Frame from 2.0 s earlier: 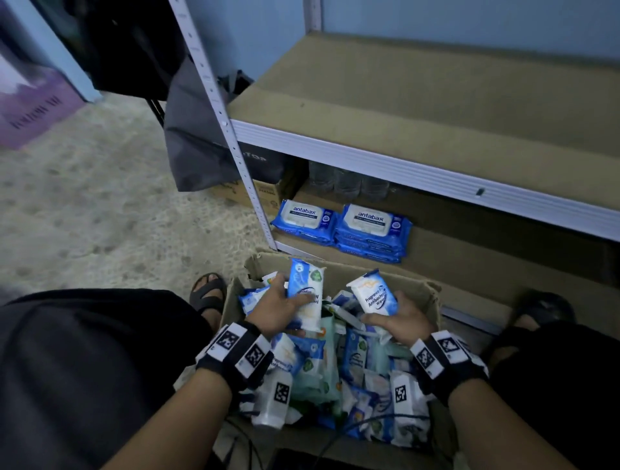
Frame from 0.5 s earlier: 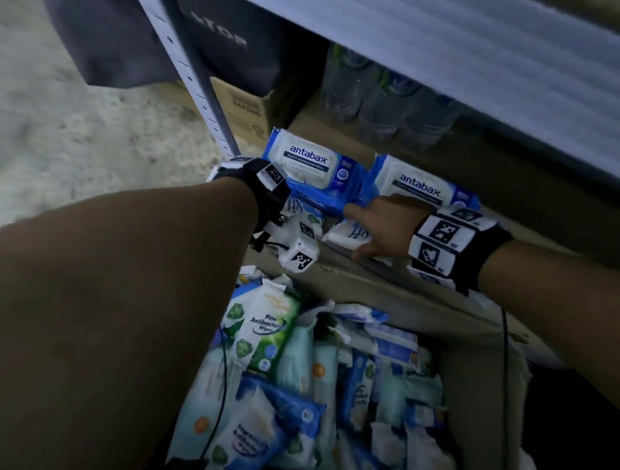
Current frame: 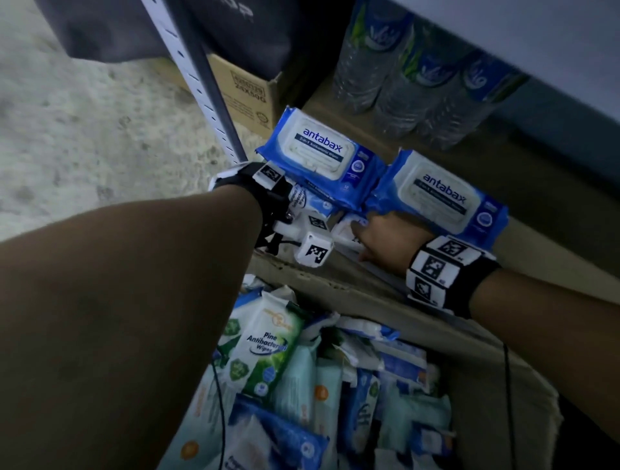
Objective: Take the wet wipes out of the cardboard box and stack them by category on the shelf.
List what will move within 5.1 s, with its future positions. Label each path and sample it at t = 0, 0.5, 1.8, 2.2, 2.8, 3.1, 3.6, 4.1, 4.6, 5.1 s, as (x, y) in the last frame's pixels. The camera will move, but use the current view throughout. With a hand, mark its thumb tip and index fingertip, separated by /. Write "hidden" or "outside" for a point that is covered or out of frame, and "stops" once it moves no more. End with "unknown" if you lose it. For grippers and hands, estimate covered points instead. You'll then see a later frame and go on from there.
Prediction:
small blue-white wipes pack: hidden (308, 205) (293, 197) (293, 196) (284, 194) (280, 234) stops
small blue-white wipes pack: (349, 231) (350, 230) (334, 228) (326, 212) (335, 217) stops
small blue-white wipes pack: (247, 448) (247, 448) (247, 448) (247, 448) (247, 448) (247, 448) (247, 448) (261, 439) (273, 428) (286, 424)
small blue-white wipes pack: (289, 438) (289, 438) (289, 438) (289, 438) (289, 438) (289, 438) (289, 438) (299, 444) (340, 443) (392, 426)
right hand: (363, 248)/(361, 225) (375, 259)/(363, 231) (354, 246)/(332, 226) (346, 225)/(334, 210) (382, 228)/(353, 213) (419, 281)/(384, 254) (386, 460)/(370, 413) outside/(310, 436) outside outside/(400, 460)

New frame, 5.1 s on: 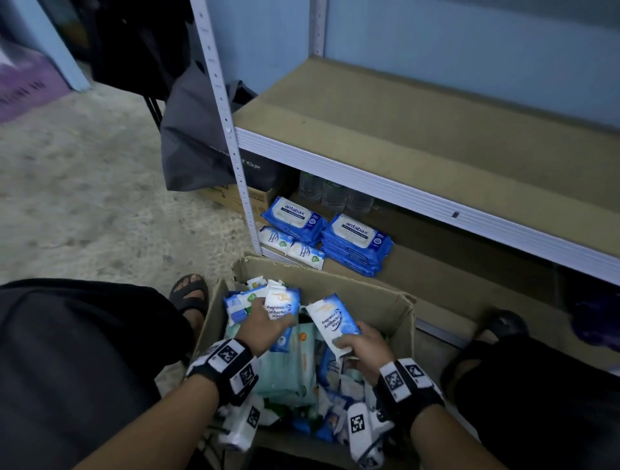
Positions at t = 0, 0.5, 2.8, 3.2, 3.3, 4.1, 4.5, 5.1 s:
small blue-white wipes pack: (282, 312) (281, 269) hidden hidden hidden (274, 236) stops
small blue-white wipes pack: (333, 323) (337, 290) (331, 268) (331, 269) (331, 269) (337, 270) stops
left hand: (297, 318)/(272, 305) (298, 278)/(283, 286) unknown
right hand: (332, 343)/(337, 333) (333, 303)/(346, 296) (339, 280)/(342, 272) (342, 281)/(346, 275) (342, 283)/(346, 274) (338, 276)/(337, 267) (326, 327)/(323, 323) (324, 317)/(329, 297)

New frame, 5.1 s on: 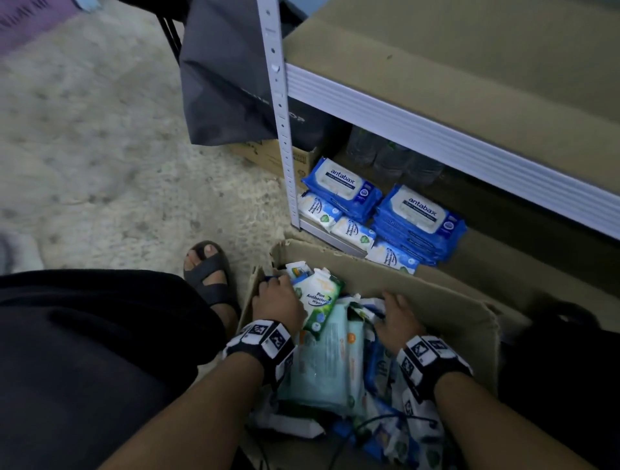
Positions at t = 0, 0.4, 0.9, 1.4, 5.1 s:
small blue-white wipes pack: hidden (298, 289) (293, 287) (314, 316) (331, 219)
small blue-white wipes pack: (370, 308) (368, 313) (376, 331) (382, 366) (391, 256)
left hand: (294, 298)/(284, 278) (303, 314)/(291, 296) (310, 308)/(281, 308) (343, 322)/(330, 329) (353, 209)/(344, 214)
right hand: (378, 317)/(383, 292) (371, 329)/(383, 323) (392, 352)/(377, 345) (385, 394)/(391, 364) (406, 250)/(400, 237)

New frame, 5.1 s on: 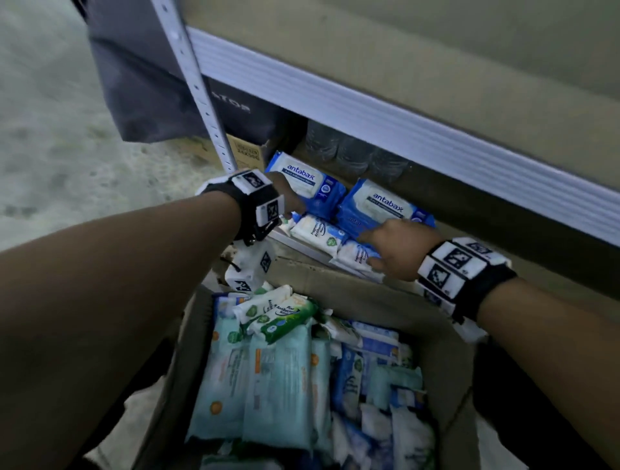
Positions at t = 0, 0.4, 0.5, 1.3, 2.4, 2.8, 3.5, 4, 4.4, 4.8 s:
small blue-white wipes pack: (289, 221) (277, 212) stops
small blue-white wipes pack: (349, 382) (349, 382) (349, 382) (349, 382) (368, 374) (403, 317) (375, 252) (376, 278) (369, 339) (370, 372)
left hand: (306, 211)/(296, 218) (303, 267)/(297, 271) (307, 307)/(301, 303) (301, 400)/(290, 339) (307, 304)/(303, 282) (309, 269)/(305, 267) (304, 272)/(303, 267) (303, 272)/(302, 267) (301, 272)/(301, 267) (291, 292)/(299, 260)
right hand: (368, 255)/(361, 240) (387, 332)/(381, 301) (381, 360)/(382, 340) (346, 401)/(356, 390) (366, 376)/(384, 359) (428, 330)/(418, 299) (368, 244)/(369, 236) (381, 302)/(374, 279) (375, 371)/(365, 351) (385, 378)/(388, 360)

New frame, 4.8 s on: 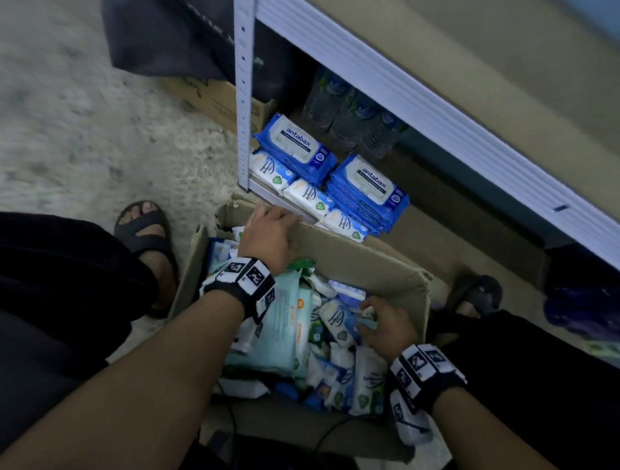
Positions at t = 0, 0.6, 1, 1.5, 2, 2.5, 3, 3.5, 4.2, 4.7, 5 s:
open cardboard box: (305, 325) (306, 321) (302, 322) (310, 327) (369, 369) (406, 397) (416, 385) (421, 385) (421, 388) (401, 394) (402, 396)
left hand: (290, 242)/(299, 215) (226, 268)/(203, 233) (204, 290)/(193, 288) (240, 282)/(221, 302) (304, 321)/(292, 315) (361, 323)/(358, 320) (385, 317)/(387, 301) (379, 317)/(393, 285) (381, 330)/(376, 307) (342, 328)/(342, 300) (354, 315)/(355, 283)
right hand: (359, 320)/(362, 307) (396, 351)/(425, 329) (399, 349)/(406, 338) (420, 365)/(415, 370) (494, 430)/(484, 430) outside outside/(520, 467) outside outside outside outside

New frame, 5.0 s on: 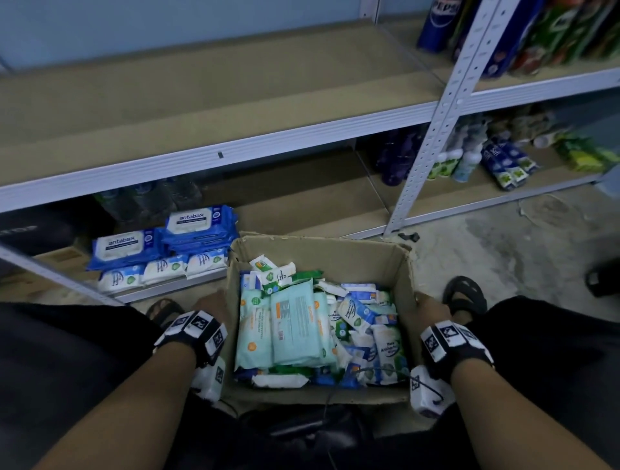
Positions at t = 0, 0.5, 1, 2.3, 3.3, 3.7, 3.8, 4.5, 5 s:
large mint-green wipes pack: (254, 330) (254, 330) (246, 300) (267, 315) (310, 198) (312, 199) (311, 201) stops
large mint-green wipes pack: (294, 323) (294, 323) (293, 321) (338, 308) (367, 197) (358, 201) (356, 202) (345, 207) (348, 206)
left hand: (231, 309)/(221, 291) (277, 320)/(254, 303) (276, 322)/(248, 310) (258, 297)/(255, 286) (305, 189)/(299, 185) (308, 190)/(305, 185) (307, 193)/(303, 185) (305, 220)/(299, 197) (292, 225)/(301, 202)
right hand: (403, 305)/(409, 308) (334, 310)/(339, 300) (300, 321)/(326, 307) (339, 313)/(350, 304) (373, 206)/(376, 195) unknown

